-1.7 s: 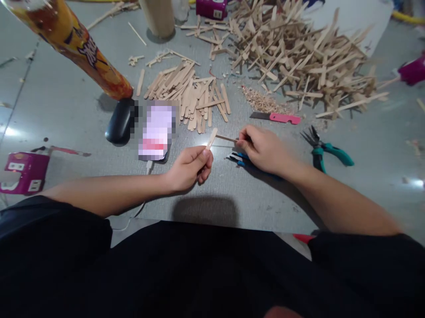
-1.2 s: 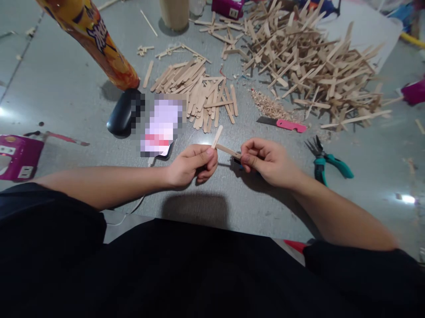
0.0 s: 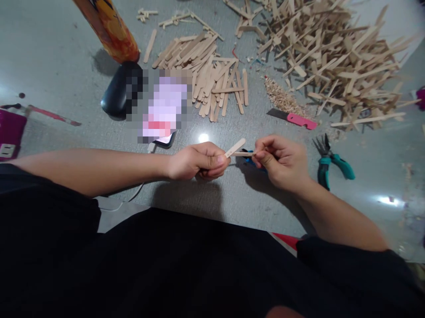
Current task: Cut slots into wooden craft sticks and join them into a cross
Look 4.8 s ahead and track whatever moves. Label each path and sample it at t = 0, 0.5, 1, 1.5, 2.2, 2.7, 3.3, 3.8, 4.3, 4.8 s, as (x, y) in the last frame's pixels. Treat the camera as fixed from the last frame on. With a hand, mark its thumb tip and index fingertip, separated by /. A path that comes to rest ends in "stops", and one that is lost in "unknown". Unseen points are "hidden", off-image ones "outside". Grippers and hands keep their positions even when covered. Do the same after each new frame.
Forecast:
slotted wooden craft stick: (229, 153) (233, 155) (235, 157) (239, 157) (239, 170) (237, 164) (223, 128) (228, 137) (230, 146) (231, 151)
wooden craft stick: (246, 154) (233, 154) (231, 153) (240, 149) (239, 167) (233, 162) (217, 132) (221, 142) (222, 145) (227, 147)
blue-handled flush cutters: (250, 158) (250, 158) (250, 158) (250, 158) (250, 158) (250, 158) (254, 152) (250, 153) (257, 176) (244, 183)
left hand: (240, 158)/(205, 173) (249, 162)/(213, 172) (248, 165)/(220, 177) (225, 152)/(224, 146) (207, 160)/(207, 161) (237, 187)/(233, 166) (236, 137)/(224, 148) (238, 143)/(228, 157) (236, 148)/(212, 164) (233, 151)/(206, 167)
right hand: (252, 151)/(256, 158) (239, 159)/(247, 165) (237, 159)/(244, 161) (250, 158)/(249, 156) (244, 173)/(248, 169) (239, 171)/(241, 167) (247, 159)/(253, 152) (242, 154)/(239, 149) (241, 165)/(239, 152) (232, 175)/(223, 154)

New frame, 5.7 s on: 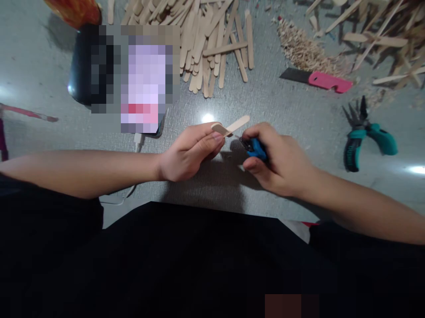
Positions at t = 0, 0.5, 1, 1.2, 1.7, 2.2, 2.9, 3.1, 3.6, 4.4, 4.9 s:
slotted wooden craft stick: (230, 129) (230, 131) (231, 131) (231, 130) (229, 130) (233, 131) (228, 138) (228, 135) (230, 126) (228, 122) (231, 127)
wooden craft stick: (222, 130) (224, 133) (221, 142) (223, 141) (219, 147) (222, 145) (216, 148) (216, 149) (220, 141) (218, 132) (222, 136)
blue-handled flush cutters: (255, 148) (248, 150) (248, 149) (248, 149) (247, 151) (248, 149) (244, 154) (243, 153) (245, 144) (250, 145) (251, 145)
left hand: (226, 133)/(211, 156) (226, 138)/(209, 159) (237, 144)/(221, 158) (233, 139)/(223, 156) (231, 140)/(225, 154) (233, 147)/(227, 159) (236, 153)/(219, 164) (233, 152)/(220, 164) (232, 140)/(225, 154) (235, 132)/(223, 149) (234, 136)/(221, 159)
right hand: (236, 160)/(239, 147) (238, 164)/(236, 149) (233, 162)/(243, 156) (232, 158)/(240, 152) (232, 157)/(235, 153) (235, 155)/(237, 153) (231, 161)/(234, 158) (229, 161)/(234, 157) (232, 152)/(237, 153) (237, 150)/(235, 147) (237, 152)/(235, 149)

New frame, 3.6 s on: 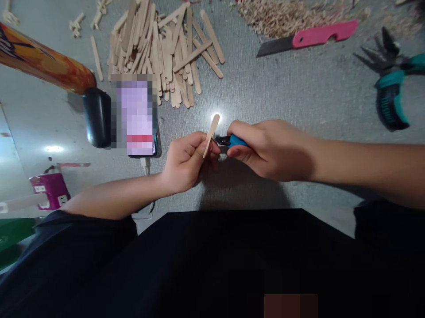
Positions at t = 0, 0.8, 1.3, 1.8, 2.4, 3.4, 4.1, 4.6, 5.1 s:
slotted wooden craft stick: (212, 130) (207, 127) (211, 132) (212, 133) (211, 131) (212, 131) (214, 135) (209, 127) (218, 147)
wooden craft stick: (207, 147) (200, 140) (204, 143) (204, 145) (203, 141) (210, 150) (208, 154) (200, 139) (207, 153)
blue-handled flush cutters: (234, 141) (239, 142) (239, 142) (243, 144) (241, 143) (239, 143) (237, 145) (238, 139) (255, 142)
left hand: (216, 143)/(218, 157) (214, 136)/(213, 152) (213, 141)/(214, 163) (211, 140)/(212, 170) (208, 139)/(212, 169) (216, 151)/(210, 167) (223, 154)/(210, 172) (214, 142)/(213, 159) (223, 160)/(218, 175)
right hand: (224, 153)/(234, 150) (225, 151)/(230, 145) (225, 152)/(231, 147) (227, 160)/(214, 131) (226, 154)/(228, 150) (226, 154)/(237, 153) (225, 156)/(235, 155) (223, 152)/(234, 146) (240, 149)/(235, 149)

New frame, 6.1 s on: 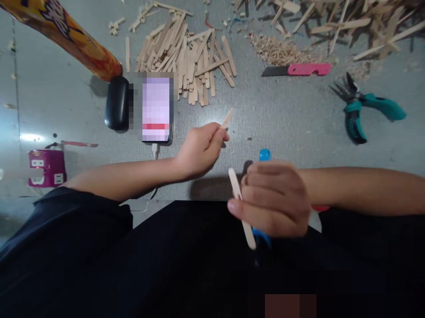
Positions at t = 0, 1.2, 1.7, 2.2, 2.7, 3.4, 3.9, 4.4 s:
slotted wooden craft stick: (224, 125) (214, 117) (215, 116) (216, 117) (216, 124) (219, 128) (214, 120) (215, 120)
wooden craft stick: (242, 208) (225, 136) stops
blue-handled flush cutters: (261, 237) (238, 131) (237, 131) (237, 128) (238, 135) (238, 138) (238, 132) (237, 135)
left hand: (225, 131)/(225, 146) (220, 115)/(219, 138) (220, 117)/(218, 141) (221, 118)/(213, 141) (223, 125)/(204, 150) (224, 136)/(211, 154) (217, 120)/(200, 142) (216, 122)/(200, 143)
right hand: (229, 193)/(229, 196) (237, 142)/(226, 138) (235, 140)/(226, 137) (235, 137)/(225, 140) (236, 147)/(218, 137) (239, 150)/(222, 144) (237, 145)/(222, 135) (234, 147)/(224, 143)

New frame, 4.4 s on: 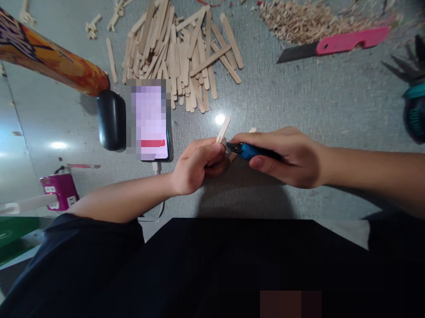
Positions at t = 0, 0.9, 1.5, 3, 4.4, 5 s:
left hand: (221, 141)/(204, 164) (230, 146)/(204, 168) (234, 147)/(211, 168) (226, 143)/(207, 167) (227, 151)/(213, 172) (226, 143)/(210, 166)
right hand: (247, 169)/(233, 161) (249, 172)/(225, 154) (249, 171)/(227, 156) (248, 167)/(231, 152) unknown

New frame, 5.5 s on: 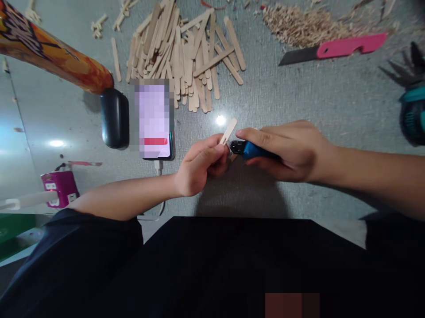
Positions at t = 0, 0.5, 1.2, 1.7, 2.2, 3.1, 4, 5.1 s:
slotted wooden craft stick: (224, 139) (224, 139) (226, 143) (228, 147) (223, 135) (226, 140) (226, 142) (229, 144)
blue-handled flush cutters: (252, 150) (253, 152) (255, 156) (255, 159) (255, 152) stops
left hand: (229, 143)/(220, 161) (227, 142)/(217, 163) (231, 147)/(213, 171) (236, 154)/(213, 177) (227, 137)/(213, 162) (226, 142)/(215, 168) (233, 146)/(209, 167) (235, 147)/(212, 169)
right hand: (248, 163)/(233, 136) (248, 166)/(233, 142) (249, 171)/(231, 150) (254, 177)/(233, 161) (253, 171)/(233, 156) (254, 171)/(232, 157) (254, 173)/(232, 160) (253, 171)/(226, 152)

